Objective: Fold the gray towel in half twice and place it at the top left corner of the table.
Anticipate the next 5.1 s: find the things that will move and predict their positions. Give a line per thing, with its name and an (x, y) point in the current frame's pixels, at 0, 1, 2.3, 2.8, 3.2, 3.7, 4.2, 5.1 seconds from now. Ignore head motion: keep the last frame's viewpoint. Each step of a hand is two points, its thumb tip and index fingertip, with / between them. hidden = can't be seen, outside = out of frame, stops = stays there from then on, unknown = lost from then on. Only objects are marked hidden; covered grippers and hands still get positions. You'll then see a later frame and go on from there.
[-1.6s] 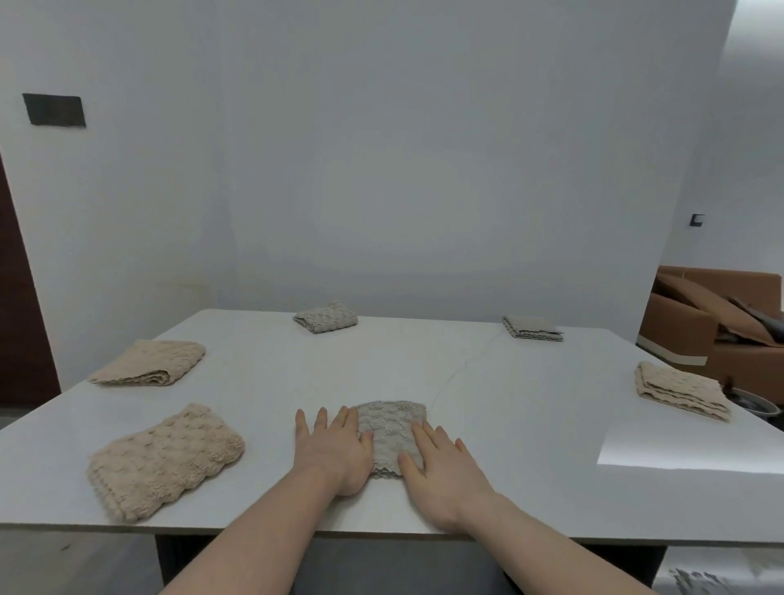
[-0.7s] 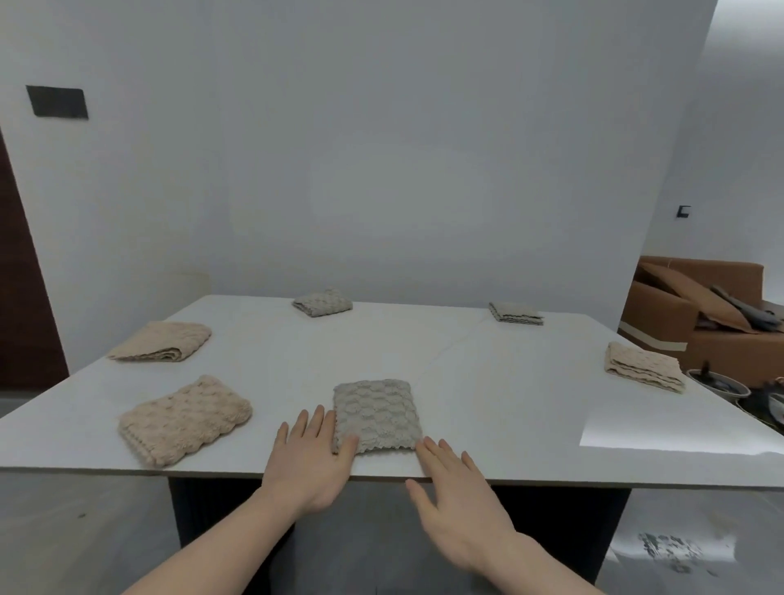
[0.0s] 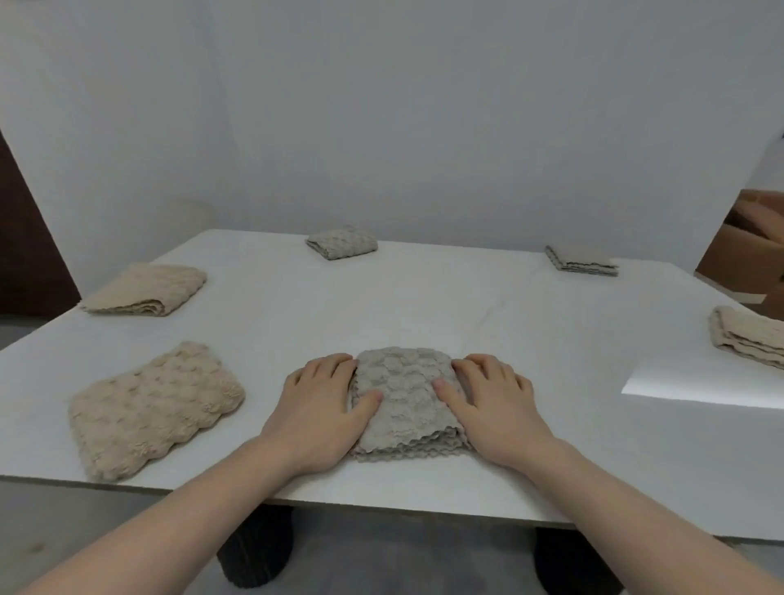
folded gray towel: (405, 400) (470, 388) (685, 384) (686, 407) (684, 430) (677, 438) (664, 458) (705, 417)
left hand: (378, 385)/(360, 353) (419, 330)/(407, 324) (692, 332)/(639, 304) (711, 377)/(680, 359) (727, 386)/(675, 374) (743, 418)/(670, 372) (731, 446)/(660, 391) outside/(749, 345)
right hand: (442, 379)/(449, 364) (545, 336)/(554, 321) (772, 326)/(722, 294) (758, 344)/(701, 319) (766, 382)/(695, 348) outside/(705, 358) outside/(696, 378) outside/(778, 357)

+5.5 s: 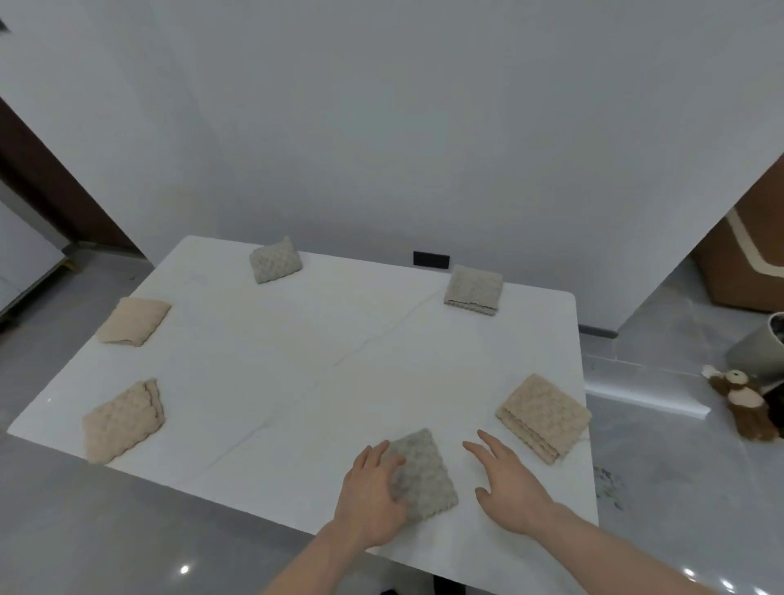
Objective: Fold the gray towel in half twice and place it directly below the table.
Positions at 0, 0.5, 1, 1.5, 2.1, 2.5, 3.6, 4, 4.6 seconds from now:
folded beige towel: (544, 417) (544, 417) (544, 417) (544, 417) (541, 415) (554, 407) stops
left hand: (395, 501)/(402, 452) (431, 500)/(432, 457) (530, 476)/(517, 435) (550, 455)/(527, 431) (533, 420)/(530, 422) (545, 415)/(526, 382) (538, 419)/(533, 387) (538, 412)/(539, 380) (524, 414)/(531, 375)
right hand: (479, 483)/(466, 437) (521, 489)/(517, 438) (615, 467)/(597, 419) (595, 423)/(577, 390) (579, 412)/(571, 392) (580, 421)/(584, 370) (579, 426)/(575, 390) (573, 424)/(575, 385) (570, 423)/(571, 383)

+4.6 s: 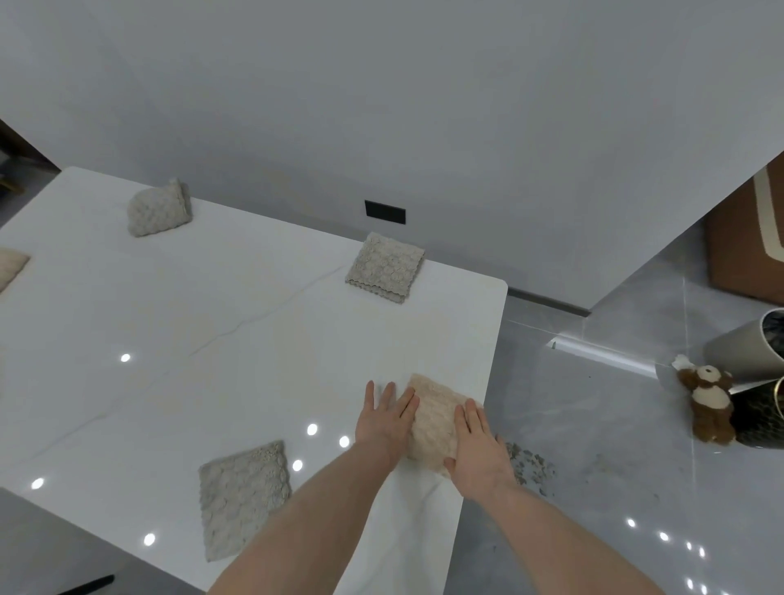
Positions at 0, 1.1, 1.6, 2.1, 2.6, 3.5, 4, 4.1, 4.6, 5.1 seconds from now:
folded gray towel: (244, 497) (244, 497) (244, 497) (244, 497) (242, 500) (206, 524) (222, 517) (223, 516) (216, 524) (216, 523)
left hand: (390, 438)/(412, 389) outside/(221, 518) (184, 572)/(197, 498) (174, 572)/(174, 503) (191, 545)/(202, 481) (156, 548)/(189, 489) (181, 546)/(214, 481) (180, 546)/(215, 482) (170, 560)/(209, 488) (176, 532)/(211, 484)
right hand: (445, 453)/(462, 402) (394, 559)/(394, 492) (341, 594)/(360, 527) (286, 574)/(296, 509) (267, 533)/(288, 480) (204, 566)/(226, 500) (214, 559)/(245, 490) (213, 559)/(245, 493) (203, 568)/(236, 505) (204, 571)/(233, 507)

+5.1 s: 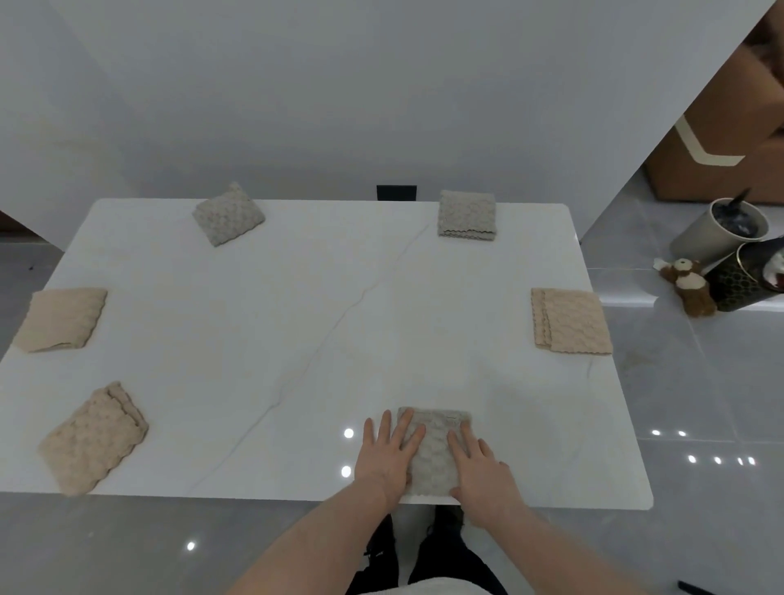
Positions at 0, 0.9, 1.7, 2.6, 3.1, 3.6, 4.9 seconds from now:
folded beige towel: (93, 438) (93, 438) (93, 438) (99, 437) (105, 439) (112, 437) (120, 438)
left hand: (406, 469)/(419, 420) (264, 481)/(264, 431) (110, 489)/(122, 439) (16, 447)/(56, 403) (13, 455)/(66, 412) (18, 453)/(76, 418) (52, 461)/(84, 411)
right hand: (453, 484)/(451, 427) (369, 442)/(352, 397) (231, 465)/(237, 412) (105, 476)/(139, 426) (71, 491)/(118, 439) (65, 478)/(108, 432) (113, 471)/(122, 419)

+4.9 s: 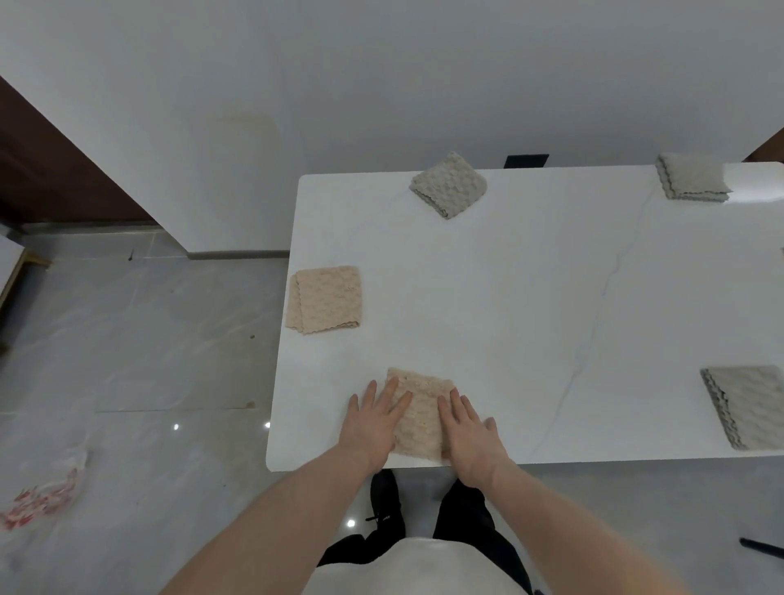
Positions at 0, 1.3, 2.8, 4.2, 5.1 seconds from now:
folded beige towel: (419, 413) (412, 420) (416, 419) (391, 399) (391, 399)
left hand: (386, 438)/(406, 387) (386, 439)/(401, 387) (378, 447)/(395, 400) (248, 374)/(265, 331) (310, 321)/(312, 284)
right hand: (460, 444)/(446, 394) (447, 433)/(436, 386) (458, 465)/(448, 430) (321, 380)/(337, 336) (344, 312)/(348, 279)

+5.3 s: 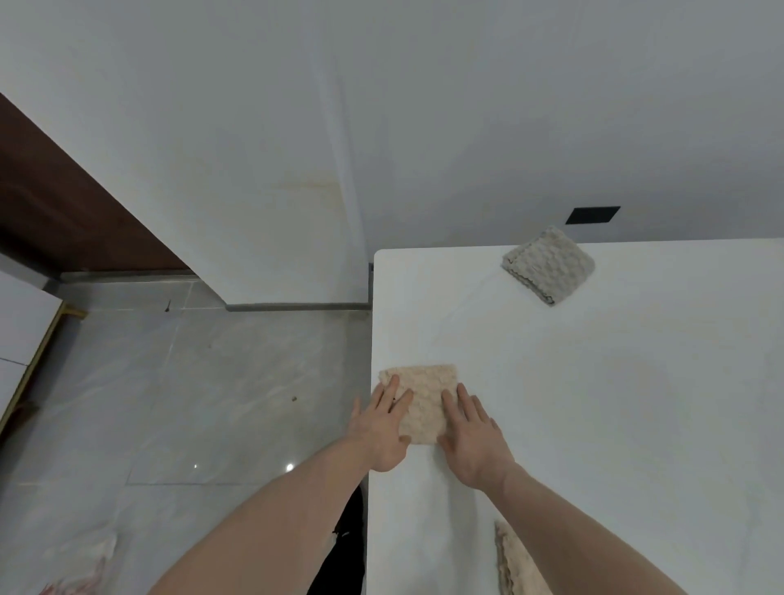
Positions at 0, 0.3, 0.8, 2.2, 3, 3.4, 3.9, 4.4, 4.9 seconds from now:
folded beige towel: (517, 564) (517, 564) (517, 564) (517, 564) (517, 564) (517, 564) (517, 564) (548, 589) (545, 579)
folded beige towel: (420, 404) (420, 393) (419, 386) (422, 386) (417, 379) stops
left hand: (407, 433)/(407, 386) (405, 424)/(407, 377) (406, 401)/(407, 368) (408, 393)/(404, 345) (395, 446)/(414, 398) (411, 468)/(424, 415) outside/(478, 552) outside/(529, 581) outside/(535, 589)
right hand: (444, 431)/(450, 388) (439, 421)/(448, 378) (434, 412)/(445, 372) (450, 422)/(458, 378) (454, 449)/(446, 400) (493, 480)/(486, 427) outside/(573, 583) outside/(574, 584) outside/(572, 586)

